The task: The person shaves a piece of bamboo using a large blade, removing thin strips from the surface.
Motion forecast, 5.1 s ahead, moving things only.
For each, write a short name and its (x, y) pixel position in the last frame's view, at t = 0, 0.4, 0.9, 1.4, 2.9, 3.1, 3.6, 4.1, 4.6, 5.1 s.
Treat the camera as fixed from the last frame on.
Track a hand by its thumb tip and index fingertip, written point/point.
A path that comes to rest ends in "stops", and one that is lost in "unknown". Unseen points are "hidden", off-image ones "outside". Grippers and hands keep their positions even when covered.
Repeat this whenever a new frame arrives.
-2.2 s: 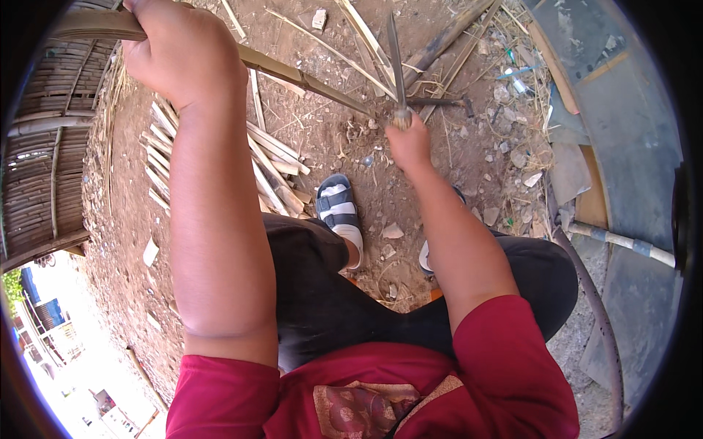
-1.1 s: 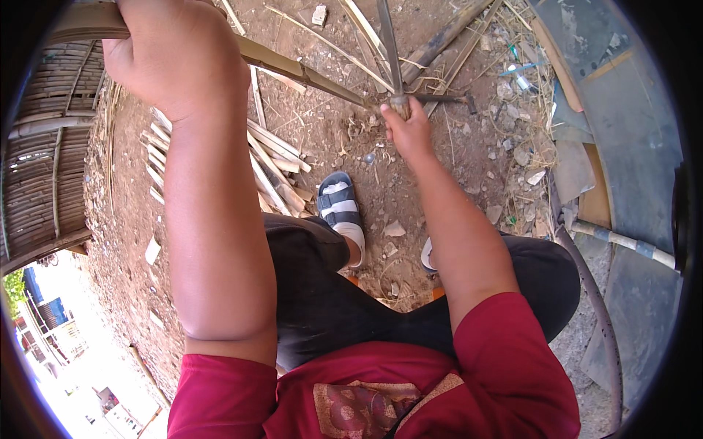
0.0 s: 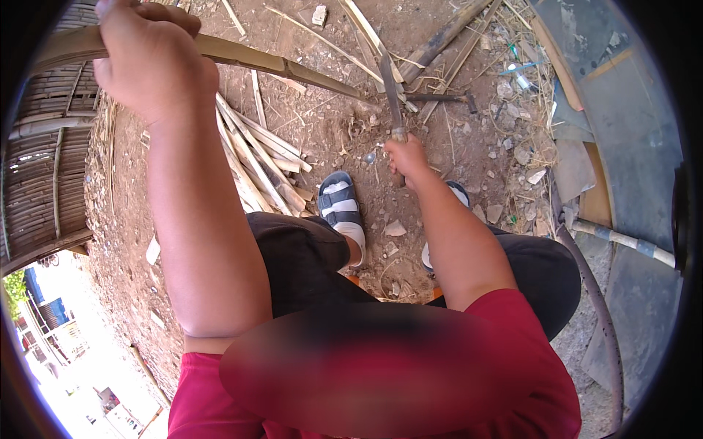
long bamboo strip: (236, 54) (235, 60) (239, 61) (241, 68) (271, 62) (258, 66) (264, 64) (265, 66) (265, 69) (255, 68)
machete with wooden handle: (393, 110) (400, 56) (405, 64) (393, 113) (405, 90) (397, 107) (387, 123) (390, 140) (391, 135) (399, 129)
left hand: (113, 6)/(141, 17) (116, 15)/(141, 28) (121, 15)/(145, 23) (130, 22)/(153, 32) outside/(189, 6) (138, 3)/(171, 18) outside/(186, 19) outside/(187, 21) (149, 5)/(193, 27) (137, 1)/(169, 19)
right hand: (385, 147)/(392, 145) (389, 100)/(390, 98) (388, 117)/(399, 109) (387, 154)/(392, 149) (395, 140)/(404, 135) (389, 151)/(399, 145) (391, 161)/(398, 156) (394, 183)/(399, 177) (392, 168)/(400, 160) (395, 174)/(399, 169)

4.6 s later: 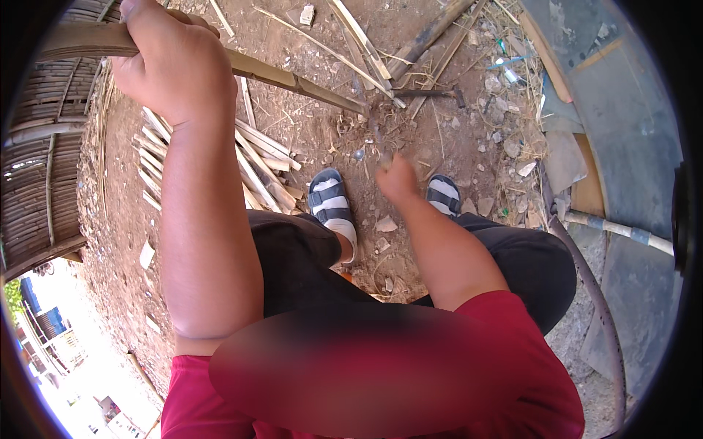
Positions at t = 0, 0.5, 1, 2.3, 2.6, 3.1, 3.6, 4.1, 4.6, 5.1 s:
long bamboo strip: (248, 67) (239, 66) (217, 70) (204, 77) (207, 74) (209, 78) (215, 77) (218, 77) (223, 74) (233, 75)
machete with wooden handle: (378, 132) (386, 125) (382, 71) (378, 62) (376, 67) (368, 104) (371, 123) (375, 130) (378, 122) (385, 101)
left hand: (138, 8)/(179, 28) (127, 5)/(157, 22) (99, 35)/(128, 42) (93, 53)/(114, 59) (97, 49)/(118, 57) (106, 47)/(126, 56) (112, 45)/(131, 54) (116, 43)/(144, 56) (124, 36)/(150, 48) (130, 27)/(162, 42)
right hand: (380, 164)/(388, 156) (383, 170)/(387, 165) (373, 109)/(388, 99) (372, 111)/(379, 105) (371, 116)/(380, 106) (371, 149)/(381, 141) (376, 162)/(385, 156) (382, 170)/(392, 163) (381, 162)/(391, 151) (380, 149)/(387, 142)

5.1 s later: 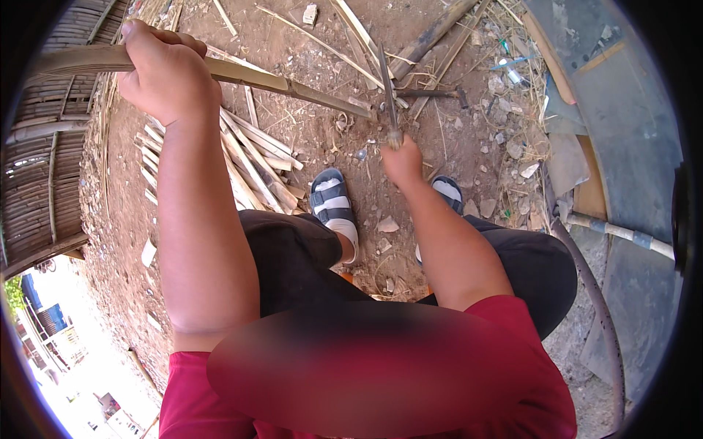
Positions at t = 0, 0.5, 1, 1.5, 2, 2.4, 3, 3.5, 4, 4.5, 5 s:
long bamboo strip: (235, 74) (197, 83) (190, 95) (192, 92) (188, 98) stops
machete with wooden handle: (389, 101) (360, 75) (346, 133) (354, 140) (344, 66) (350, 133) (351, 135) (356, 105) (345, 53) (355, 136) (360, 152)
left hand: (131, 25)/(164, 40) (96, 45)/(128, 53) (90, 70)/(119, 75) (89, 77)/(113, 78) (88, 81)/(112, 81) (89, 80)/(116, 81) (88, 85)/(113, 86) (89, 82)/(114, 82) (91, 79)/(117, 82) stops
right hand: (384, 149)/(391, 142) (361, 124)/(372, 112) (358, 170)/(368, 161) (363, 168)/(371, 162) (342, 122)/(353, 111) (365, 167)/(371, 163) (368, 172)/(377, 164) (352, 144)/(368, 136) (347, 104)/(362, 102) (372, 174)/(378, 173) (371, 183)/(378, 176)

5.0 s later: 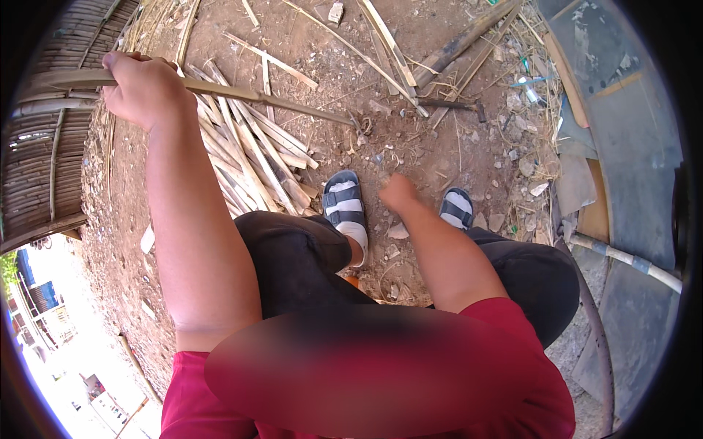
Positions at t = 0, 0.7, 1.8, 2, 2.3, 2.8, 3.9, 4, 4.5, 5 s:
long bamboo strip: (211, 88) (210, 90) (213, 90) (208, 94) (211, 92) (208, 94) (203, 90) (207, 94) (198, 90) (195, 96)
machete with wooden handle: (373, 156) (372, 148) (369, 102) (373, 59) (372, 147) (377, 120) (378, 127) (369, 140) (374, 102) (373, 70)
left hand: (110, 57)/(135, 63) (109, 62)/(134, 64) (112, 60)/(137, 64) (108, 66)/(133, 68) (110, 62)/(136, 66) (110, 67)/(135, 69) (100, 72)/(121, 73) (104, 72)/(124, 74) (93, 80)/(114, 82) (95, 93)/(115, 95)
right hand: (383, 188)/(390, 181) (381, 174)/(390, 163) (380, 145)/(385, 140) (370, 116)/(380, 104) (386, 186)/(392, 182) (378, 157)/(388, 145) (381, 161)/(392, 150) (385, 177)/(394, 169) (379, 146)/(386, 139) (369, 120)/(379, 110)

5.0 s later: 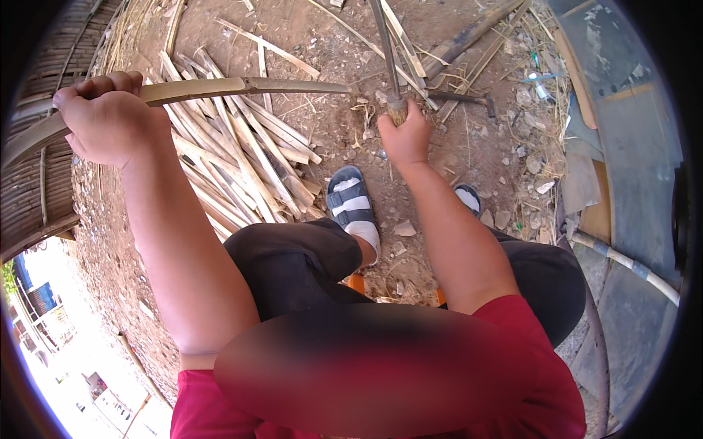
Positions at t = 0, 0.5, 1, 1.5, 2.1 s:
long bamboo strip: (189, 89) (187, 98) (187, 100) (182, 104) (183, 106)
machete with wooden handle: (389, 59) (366, 110) (368, 120) (346, 69) (348, 61)
left hand: (69, 95)/(91, 94) (76, 102)/(95, 104) (76, 107)/(95, 108) (71, 114)/(94, 109) (76, 115)/(96, 112)
right hand: (384, 114)/(393, 103) (376, 152)/(384, 147) (379, 156)/(388, 148) (362, 124)/(372, 108) (359, 115)/(371, 99)

